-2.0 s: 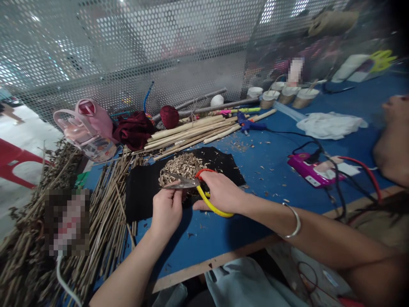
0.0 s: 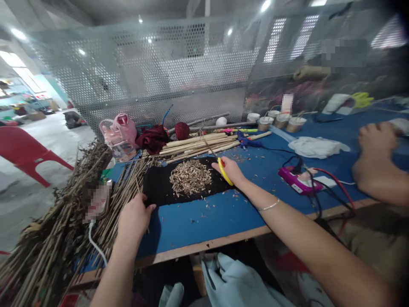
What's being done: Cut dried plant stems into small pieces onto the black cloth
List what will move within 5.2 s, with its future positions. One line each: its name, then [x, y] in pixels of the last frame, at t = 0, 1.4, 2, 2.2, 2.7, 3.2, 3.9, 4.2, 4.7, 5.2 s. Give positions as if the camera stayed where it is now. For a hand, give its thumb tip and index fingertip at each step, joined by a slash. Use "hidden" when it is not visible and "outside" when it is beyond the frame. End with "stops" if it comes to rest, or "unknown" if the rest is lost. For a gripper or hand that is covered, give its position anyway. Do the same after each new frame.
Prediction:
scissors with yellow and red handles: [219, 160] [201, 160] [206, 154] [211, 152] [204, 160] [199, 164] [206, 164] [203, 168] [201, 166] [205, 164]
long dried plant stem: [142, 201] [205, 210] [213, 207] [201, 197] [204, 212] [214, 224] [214, 225] [213, 226] [210, 224] [208, 229]
left hand: [152, 203]/[147, 199] [209, 199]/[206, 197] [211, 184]/[206, 191] [204, 180]/[202, 182] [201, 180]/[203, 186] [204, 185]/[203, 192] [204, 187]/[204, 191] [203, 184]/[204, 188] [203, 184]/[200, 187] [205, 187]/[203, 191]
right hand: [212, 164]/[220, 167] [192, 174]/[198, 169] [196, 166]/[201, 162] [199, 161]/[204, 160] [195, 173]/[199, 170] [193, 177]/[197, 173] [196, 177]/[200, 175] [197, 179]/[199, 175] [199, 174]/[202, 173] [195, 177]/[200, 172]

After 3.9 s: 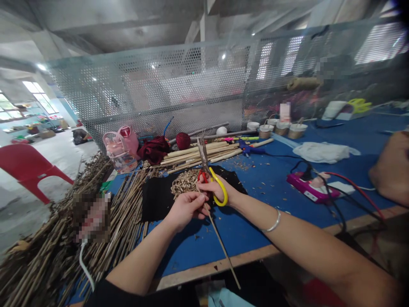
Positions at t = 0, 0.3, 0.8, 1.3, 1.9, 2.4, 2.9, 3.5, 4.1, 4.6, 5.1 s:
scissors with yellow and red handles: [208, 171] [205, 176] [203, 175] [207, 172] [205, 176] [204, 183] [202, 185] [201, 188] [202, 187] [201, 177] [200, 184]
long dried plant stem: [220, 240] [220, 242] [216, 240] [214, 246] [212, 232] [213, 229] [215, 230] [215, 234] [212, 231] [204, 227] [210, 218]
left hand: [207, 196]/[208, 201] [206, 193]/[207, 198] [206, 193]/[203, 197] [208, 196]/[206, 202] [196, 186]/[196, 189] [196, 186]/[196, 190] [197, 187]/[199, 191] [197, 187]/[196, 194] [195, 186]/[194, 192] [189, 182]/[189, 190] [190, 183]/[191, 185]
right hand: [198, 186]/[202, 183] [199, 188]/[202, 184] [201, 183]/[204, 181] [197, 186]/[202, 181] [199, 189]/[208, 183] [199, 201]/[205, 186] [197, 202]/[204, 187] [195, 201]/[206, 196] [198, 204]/[206, 189] [193, 194]/[199, 179] [196, 199]/[205, 187]

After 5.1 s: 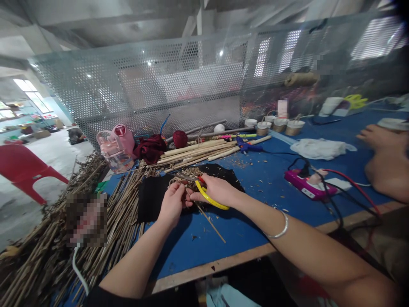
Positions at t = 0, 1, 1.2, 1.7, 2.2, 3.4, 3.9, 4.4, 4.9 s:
long dried plant stem: [207, 218] [207, 228] [205, 229] [211, 228] stops
left hand: [186, 183]/[187, 185] [191, 185]/[190, 189] [193, 186]/[193, 191] stops

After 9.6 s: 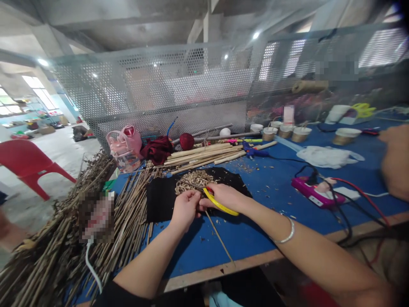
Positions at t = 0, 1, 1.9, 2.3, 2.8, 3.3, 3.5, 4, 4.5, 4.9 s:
long dried plant stem: [218, 234] [217, 230] [213, 224] [214, 228] [214, 231] [215, 229] [216, 231] [210, 223] [209, 227] [207, 228]
left hand: [203, 192]/[202, 200] [202, 190]/[200, 196] [197, 185]/[198, 191] [199, 187]/[201, 197] [198, 189]/[199, 197] [202, 189]/[199, 195] [201, 189]/[198, 195] [197, 186]/[199, 190] [199, 187]/[201, 195] [198, 188]/[199, 196]

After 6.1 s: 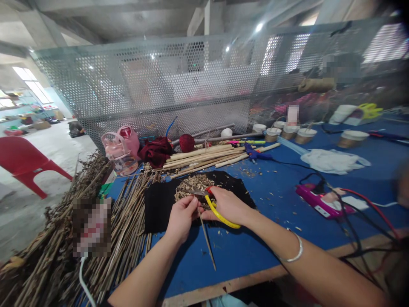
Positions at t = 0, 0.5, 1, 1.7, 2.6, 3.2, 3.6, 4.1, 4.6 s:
long dried plant stem: [207, 240] [206, 240] [204, 236] [204, 232] [208, 234] [207, 236] [205, 230] [208, 234] [208, 233]
left hand: [201, 199]/[200, 204] [200, 198]/[199, 202] [198, 196]/[196, 193] [201, 198]/[202, 198] [203, 199]/[202, 198] [203, 199]/[202, 203] [198, 196]/[199, 197] [202, 199]/[203, 202] [204, 200]/[204, 202]

